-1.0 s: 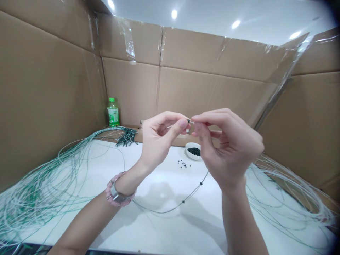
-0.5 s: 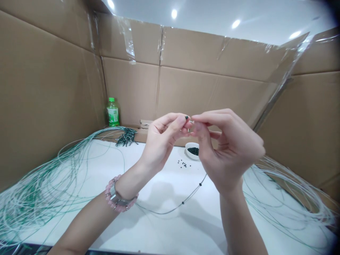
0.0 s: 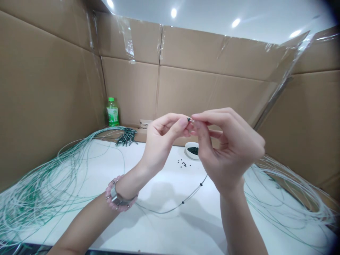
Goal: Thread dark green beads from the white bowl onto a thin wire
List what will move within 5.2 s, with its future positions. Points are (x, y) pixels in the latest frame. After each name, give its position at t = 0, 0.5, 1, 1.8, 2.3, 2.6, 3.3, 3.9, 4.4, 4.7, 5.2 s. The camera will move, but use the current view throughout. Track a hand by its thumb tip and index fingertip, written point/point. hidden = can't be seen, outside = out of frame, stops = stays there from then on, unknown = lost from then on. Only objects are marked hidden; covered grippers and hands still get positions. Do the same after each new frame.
thin green and white wire strand with beads: (183, 203) (183, 202) (183, 197) (182, 201) (182, 201) (182, 200) (182, 198) (181, 203) (179, 204) (179, 193) (183, 195)
dark green bead: (189, 119) (190, 121) (188, 119) (188, 120) (189, 120) (189, 119) (188, 119) (187, 120) (190, 137) (191, 144) (200, 147)
left hand: (189, 117)/(192, 124) (192, 121)/(193, 123) (192, 121)/(189, 121) (194, 124)/(189, 123) (193, 123)/(190, 122) (191, 123)/(191, 122) (190, 121)/(190, 122) (188, 123)/(190, 121) (183, 126)/(185, 129) (176, 114)/(174, 119) (181, 140)/(181, 141)
right hand: (201, 121)/(193, 126) (199, 122)/(190, 127) (200, 121)/(194, 123) (200, 123)/(192, 129) (200, 123)/(192, 129) (200, 123)/(193, 129) (199, 124)/(191, 130) (194, 124)/(193, 119) (187, 129)/(186, 118) (188, 149)/(183, 139) (188, 123)/(189, 121)

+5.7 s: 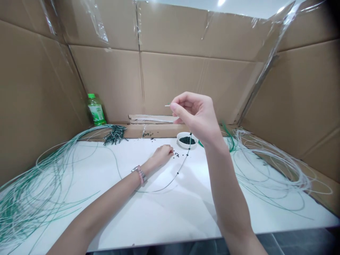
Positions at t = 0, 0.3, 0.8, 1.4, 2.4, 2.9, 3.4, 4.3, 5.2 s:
thin green and white wire strand with beads: (177, 174) (175, 171) (165, 179) (164, 187) (159, 186) (158, 188) (159, 188) (158, 190) (158, 193)
dark green bead: hidden hidden (151, 102) (154, 106) (159, 109) (156, 108) (158, 109) stops
left hand: (172, 154)/(172, 156) (173, 147)/(173, 149) (149, 94)/(148, 98) (155, 100)/(148, 100) (161, 117)/(152, 102) (157, 110)/(147, 101) (160, 112)/(149, 104) (157, 115)/(151, 104) (157, 114)/(150, 105)
right hand: (170, 105)/(172, 111) (174, 100)/(175, 105) (168, 109)/(167, 106) (164, 119)/(163, 116) (163, 117)/(162, 115) (169, 116)/(163, 115) (172, 117)/(161, 119) (171, 117)/(162, 119) (168, 116)/(160, 119)

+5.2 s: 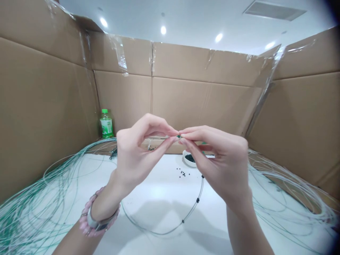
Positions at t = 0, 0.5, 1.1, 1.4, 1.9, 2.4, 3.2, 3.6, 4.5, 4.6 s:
thin green and white wire strand with beads: (183, 221) (181, 222) (183, 208) (188, 210) (196, 204) (190, 206) (191, 212) (188, 210) (183, 206) (183, 207)
left hand: (177, 138)/(174, 133) (176, 136)/(167, 132) (184, 138)/(173, 129) (176, 167)/(178, 165) (178, 168)/(179, 170) (177, 167)/(177, 168) (182, 130)/(179, 131) (181, 133)/(181, 134) (179, 134)/(179, 134) (178, 131)/(178, 132)
right hand: (186, 141)/(180, 143) (186, 143)/(185, 143) (185, 138)/(183, 143) (192, 134)/(191, 137) (192, 135)/(190, 139) (187, 139)/(184, 141) (187, 137)/(187, 142) (186, 137)/(184, 142) (183, 134)/(180, 138) (183, 133)/(180, 137)

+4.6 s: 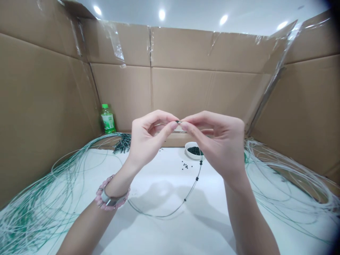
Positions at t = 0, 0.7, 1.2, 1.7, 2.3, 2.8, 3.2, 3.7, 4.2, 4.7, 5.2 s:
thin green and white wire strand with beads: (185, 200) (183, 200) (182, 204) (182, 214) (181, 208) (179, 212) (176, 199) (185, 199) (189, 199) (202, 192) (198, 197)
dark green bead: (177, 121) (177, 123) (178, 125) (180, 129) (179, 126) (177, 125) hidden hidden hidden hidden hidden
left hand: (179, 122)/(178, 124) (178, 125)/(178, 125) (178, 128)/(180, 126) (175, 128)/(183, 131) (180, 131)/(180, 129) (177, 128)/(178, 128) (170, 122)/(170, 124) (180, 124)/(177, 127) (177, 129)/(182, 132) (184, 170)/(185, 173) (178, 112)/(178, 113)
right hand: (184, 124)/(181, 128) (186, 127)/(182, 134) (187, 127)/(182, 135) (190, 129)/(186, 139) (187, 128)/(183, 136) (180, 129)/(180, 129) (184, 156)/(185, 153) (179, 128)/(180, 131) (181, 122)/(183, 128) (186, 124)/(189, 132) (207, 118)/(210, 123)

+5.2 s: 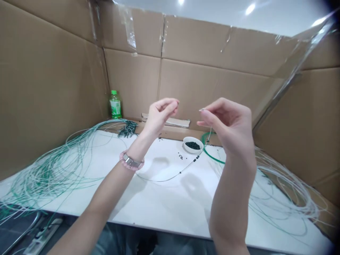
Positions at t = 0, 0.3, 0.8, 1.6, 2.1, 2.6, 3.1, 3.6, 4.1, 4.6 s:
thin green and white wire strand with beads: (180, 172) (155, 171) (134, 164) (135, 164) (139, 163) (153, 161) (148, 168) (144, 167) (146, 167) (149, 165)
dark green bead: (178, 103) (162, 87) (165, 92) (164, 92) (166, 93) (169, 94) (168, 93) (164, 91) (166, 93) (167, 94)
left hand: (178, 105)/(178, 106) (158, 78)/(167, 91) (163, 82)/(171, 96) (162, 84)/(169, 96) (166, 90)/(169, 91) (169, 93)/(170, 97) (168, 91)/(167, 94) (164, 87)/(165, 91) (167, 89)/(167, 94) (170, 95)/(168, 93)
right hand: (198, 113)/(201, 118) (186, 92)/(183, 95) (166, 102)/(157, 94) (167, 98)/(156, 95) (167, 106)/(158, 92) (173, 99)/(167, 95) (169, 97)/(164, 100) (173, 97)/(165, 101) (172, 98)/(164, 102) (174, 97)/(161, 98)

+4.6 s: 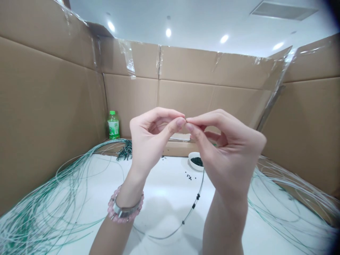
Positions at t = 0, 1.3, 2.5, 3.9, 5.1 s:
thin green and white wire strand with beads: (183, 222) (197, 203) (206, 196) (190, 204) (191, 218)
dark green bead: (186, 120) (213, 149) hidden hidden hidden
dark green bead: hidden hidden hidden (187, 114) (189, 120)
left hand: (191, 121)/(185, 118) (188, 117)/(190, 123) unknown
right hand: (195, 123)/(184, 128) (202, 123)/(201, 126) (210, 117)/(210, 122) (191, 119)/(187, 121) (193, 128)/(190, 126)

